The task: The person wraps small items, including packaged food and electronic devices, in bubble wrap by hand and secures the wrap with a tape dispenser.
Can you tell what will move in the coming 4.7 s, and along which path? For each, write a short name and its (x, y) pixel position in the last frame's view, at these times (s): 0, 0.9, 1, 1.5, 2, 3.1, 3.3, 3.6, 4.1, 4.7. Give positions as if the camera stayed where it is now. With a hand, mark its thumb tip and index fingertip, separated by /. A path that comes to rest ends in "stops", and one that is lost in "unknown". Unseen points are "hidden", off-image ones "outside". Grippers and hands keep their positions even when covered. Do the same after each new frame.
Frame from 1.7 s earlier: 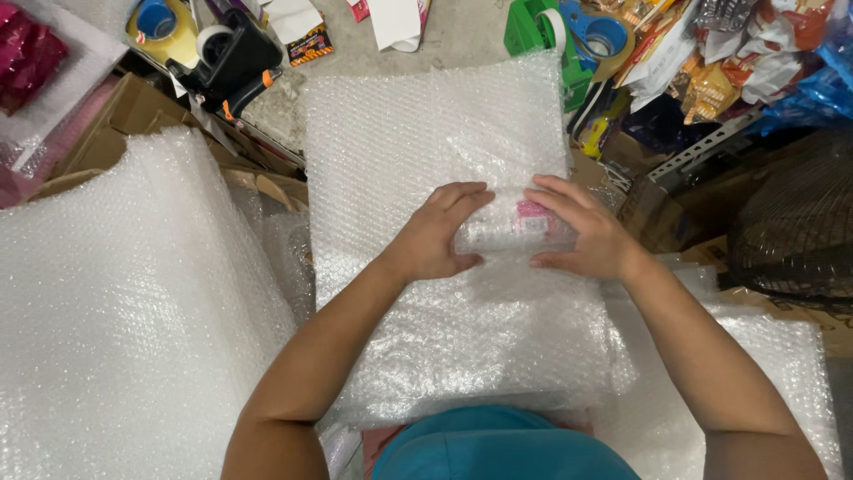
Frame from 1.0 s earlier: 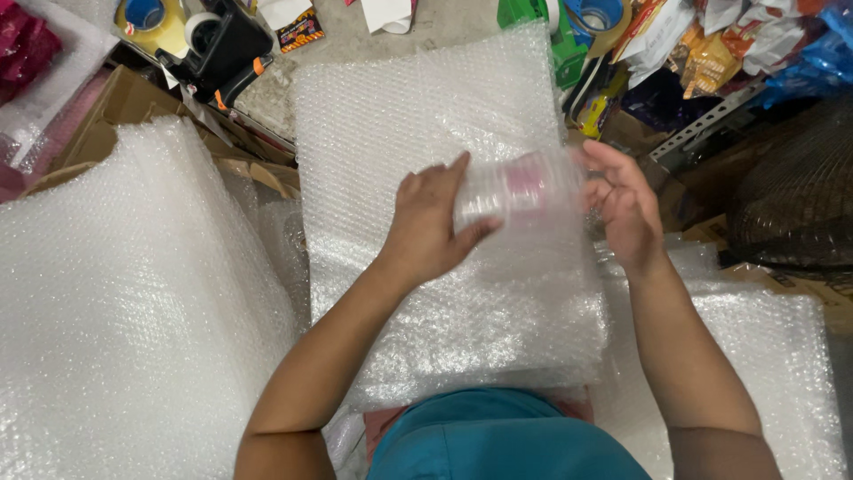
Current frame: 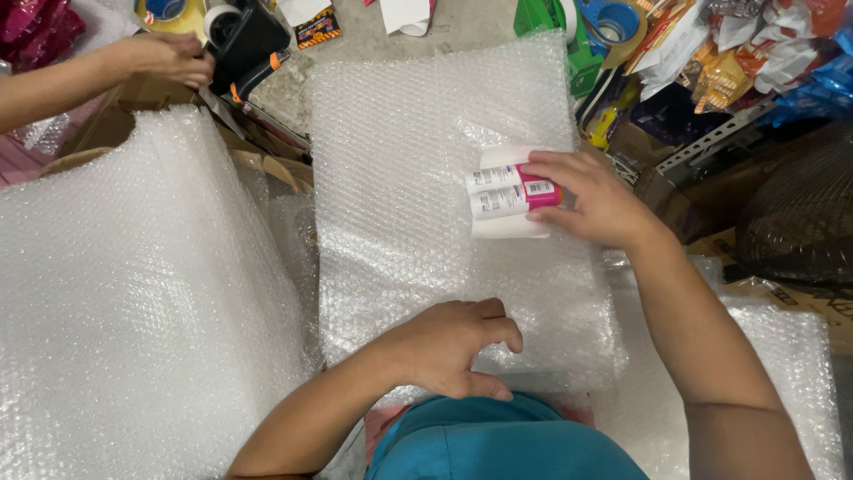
pink and white twin pack of tubes with paper slip: (514, 192) (518, 198) (515, 198) (522, 189) (512, 202) (518, 247) (517, 244) (522, 237) (516, 181) (516, 123)
small bubble wrap sheet: (540, 264) (536, 262) (537, 262) (535, 176) (540, 255) (525, 235) (527, 225) (528, 219) (518, 171) (519, 121)
left hand: (500, 401)/(515, 353) (459, 361)/(487, 339) (467, 357)/(480, 347) (505, 169)/(477, 131) (500, 338)/(514, 311) (504, 234)/(489, 232) (508, 230)/(492, 212) (502, 227)/(495, 219) (489, 146)/(470, 136) (494, 122)/(472, 99)
right hand: (537, 218)/(528, 173) (544, 228)/(536, 197) (542, 204)/(534, 184) (541, 191)/(537, 169) (527, 225)/(518, 175) (606, 206)/(561, 181) (538, 298)/(545, 234) (539, 260)/(528, 218) (527, 146)/(533, 129) (552, 114)/(560, 92)

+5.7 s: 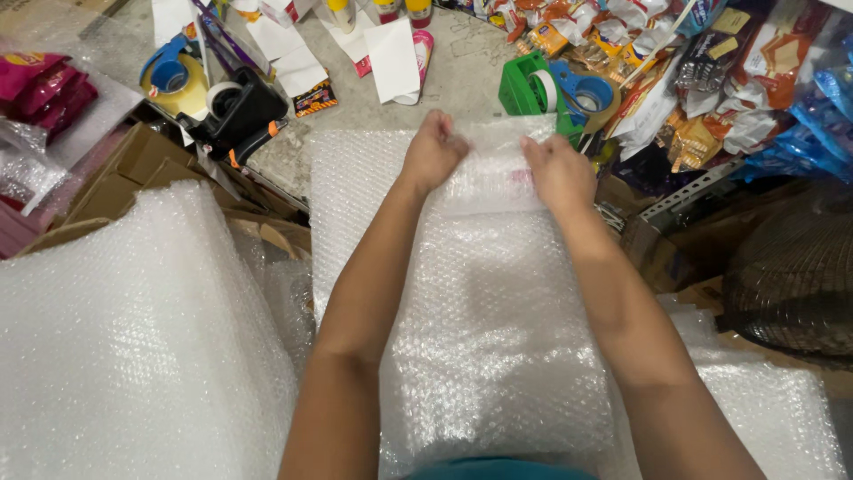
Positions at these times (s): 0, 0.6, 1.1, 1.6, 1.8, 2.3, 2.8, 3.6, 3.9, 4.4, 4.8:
pink and white twin pack of tubes with paper slip: (498, 184) (507, 204) (522, 174) (497, 258) (497, 255) (502, 270) (506, 284) (466, 279) (460, 305) (449, 332) (444, 342)
small bubble wrap sheet: (498, 169) (510, 198) (523, 171) (502, 252) (501, 250) (508, 265) (516, 278) (467, 279) (460, 304) (448, 332) (444, 342)
left hand: (465, 146)/(449, 135) (486, 215)/(503, 184) (486, 228)/(498, 184) (477, 307)/(472, 268) (478, 310)/(474, 271) (475, 307)/(474, 284) (479, 314)/(482, 304) (436, 332)/(408, 307) (432, 357)/(405, 324) (455, 383)/(426, 362) (448, 371)/(418, 373)
right hand: (524, 144)/(547, 148) (537, 194)/(512, 169) (562, 174)/(577, 139) (566, 114)/(576, 116) (574, 141)/(581, 144) (607, 168)/(606, 171) (502, 287)/(528, 304) (513, 305)/(534, 261) (503, 318)/(510, 276) (485, 355)/(487, 317) (461, 349)/(466, 337)

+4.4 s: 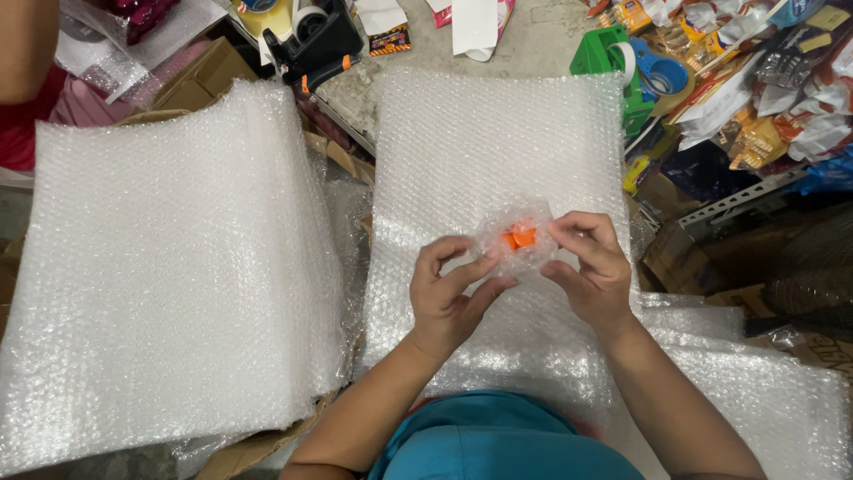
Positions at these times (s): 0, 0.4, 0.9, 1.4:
pink and white twin pack of tubes with paper slip: (517, 240) (512, 246) (507, 227) (482, 222)
small bubble wrap sheet: (516, 240) (512, 246) (507, 227) (484, 219)
left hand: (515, 285)/(498, 255) (514, 269)/(488, 265) (503, 241)/(501, 211) (488, 253)/(485, 228)
right hand: (542, 271)/(552, 233) (524, 259)/(532, 247) (543, 237)/(534, 193) (645, 102)/(659, 56)

